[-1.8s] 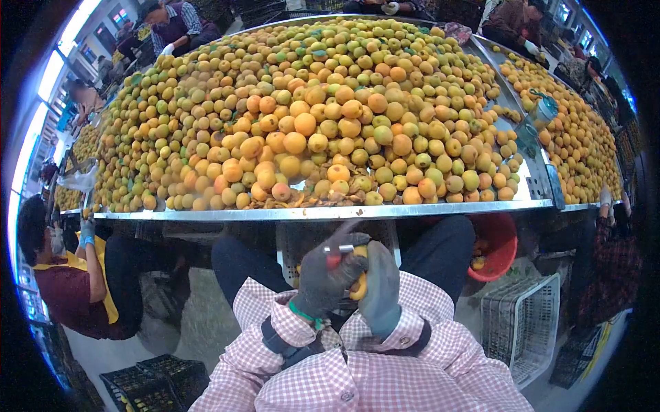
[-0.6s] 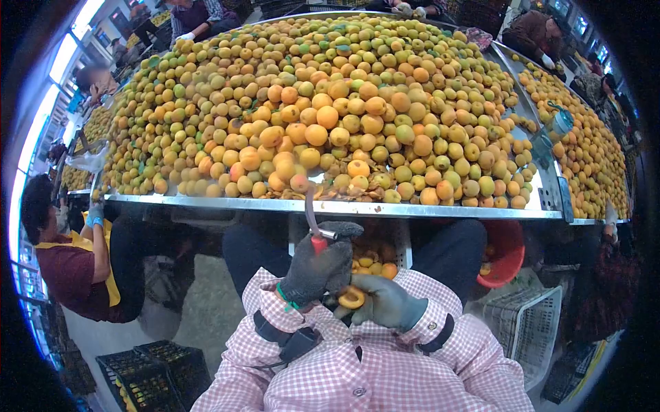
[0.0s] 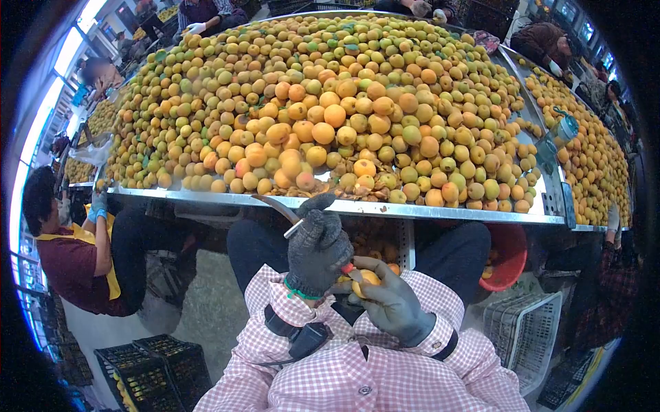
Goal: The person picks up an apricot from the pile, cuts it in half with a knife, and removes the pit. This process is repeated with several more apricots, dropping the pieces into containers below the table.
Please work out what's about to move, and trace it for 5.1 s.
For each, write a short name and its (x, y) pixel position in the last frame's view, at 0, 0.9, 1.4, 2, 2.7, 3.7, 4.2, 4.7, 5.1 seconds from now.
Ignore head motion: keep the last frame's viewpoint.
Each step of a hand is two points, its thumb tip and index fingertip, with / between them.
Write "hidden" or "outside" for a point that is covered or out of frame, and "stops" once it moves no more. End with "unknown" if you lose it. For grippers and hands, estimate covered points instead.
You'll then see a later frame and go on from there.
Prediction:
red-handled curved knife: (307, 231) (315, 252) (299, 248) (289, 258) (314, 252) (315, 229) (264, 221) (276, 228) (282, 241)
orange apricot: (365, 282) (368, 298) (373, 295) (371, 295) (365, 300) (366, 281) (372, 195) hidden hidden
yellow-orange apricot: (364, 168) (364, 168) (364, 168) (364, 168) (364, 168) (364, 168) (364, 168) (364, 168) (365, 154)
left hand: (312, 216)/(331, 199) (353, 259)/(354, 267) (342, 258)/(348, 253) (316, 247)/(318, 261) (355, 263)/(361, 265) (342, 219)/(353, 222) (289, 208)/(291, 219) (298, 221)/(303, 225) (306, 238)/(310, 241)
right hand: (363, 279)/(354, 265) (362, 304)/(354, 285) (364, 308)/(360, 283) (362, 305)/(359, 276) (358, 310)/(354, 291) (357, 287)/(353, 272) (369, 169)/(358, 188) (355, 239)/(353, 226) (379, 180)/(362, 162)

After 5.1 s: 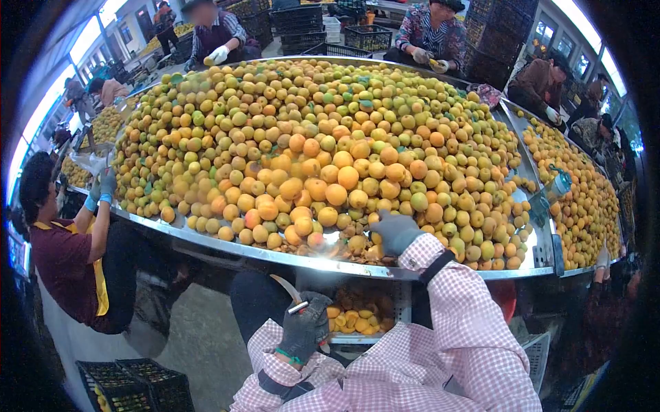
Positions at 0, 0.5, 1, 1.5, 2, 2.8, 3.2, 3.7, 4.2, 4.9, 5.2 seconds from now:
red-handled curved knife: (299, 303) (345, 297) (376, 331) (388, 335) (385, 338) (366, 313) (390, 321) (386, 336) (379, 340) (377, 322) (378, 315)
yellow-orange apricot: (375, 219) (399, 291) (403, 327) (406, 347) (400, 345) (406, 331) (435, 321) (427, 332) (422, 331) (407, 317) (401, 312)
left hand: (322, 301)/(326, 304) (354, 294)/(351, 291) (383, 350)/(383, 343) (384, 352)/(377, 334) (377, 353)/(372, 332) (379, 336)/(373, 316) (390, 341)/(385, 322) (391, 353)/(379, 331) (382, 356)/(373, 332) (368, 330)/(366, 318) (367, 328)/(363, 314)
right hand: (387, 245)/(372, 227) (387, 301)/(388, 269) (394, 332)/(392, 322) (386, 365)/(395, 333) (377, 359)/(394, 333) (390, 347)/(397, 320) (430, 336)/(435, 295) (413, 353)/(428, 309) (404, 351)/(422, 307) (403, 329)/(400, 296) (407, 320)/(397, 293)

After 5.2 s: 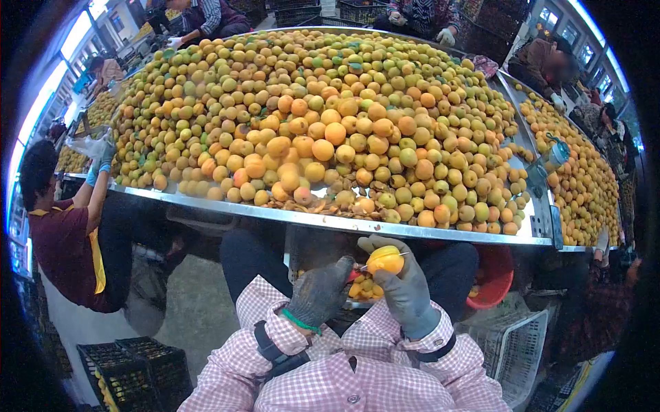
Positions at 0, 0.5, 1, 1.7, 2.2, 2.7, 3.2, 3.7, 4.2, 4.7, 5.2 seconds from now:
red-handled curved knife: (363, 269) (365, 272) (363, 261) (359, 267) (361, 272) (372, 289) (375, 304) (366, 282) (365, 283) (335, 255) (354, 268)
yellow-orange apricot: (385, 261) (386, 258) (381, 254) (379, 254) (381, 269) (383, 290) (379, 295) (380, 288) (372, 285) (365, 282) (358, 281)
left hand: (351, 282)/(348, 267) (361, 285)/(354, 267) (352, 275)/(345, 264) (344, 279)/(341, 265) (363, 292)/(355, 256) (380, 312)/(380, 274) (373, 320)/(390, 272) (392, 310)/(386, 266) (379, 313)/(378, 266) (361, 278)/(372, 262) (373, 295)/(369, 255)
right hand: (390, 268)/(380, 241) (366, 278)/(376, 243) (377, 262)/(372, 245) (389, 253)/(376, 246) (386, 271)/(373, 259) (402, 263)/(372, 269) (378, 267)/(361, 277) (365, 279)/(380, 265) (388, 256)/(367, 269) (370, 282)/(376, 265) (366, 286)/(359, 275)

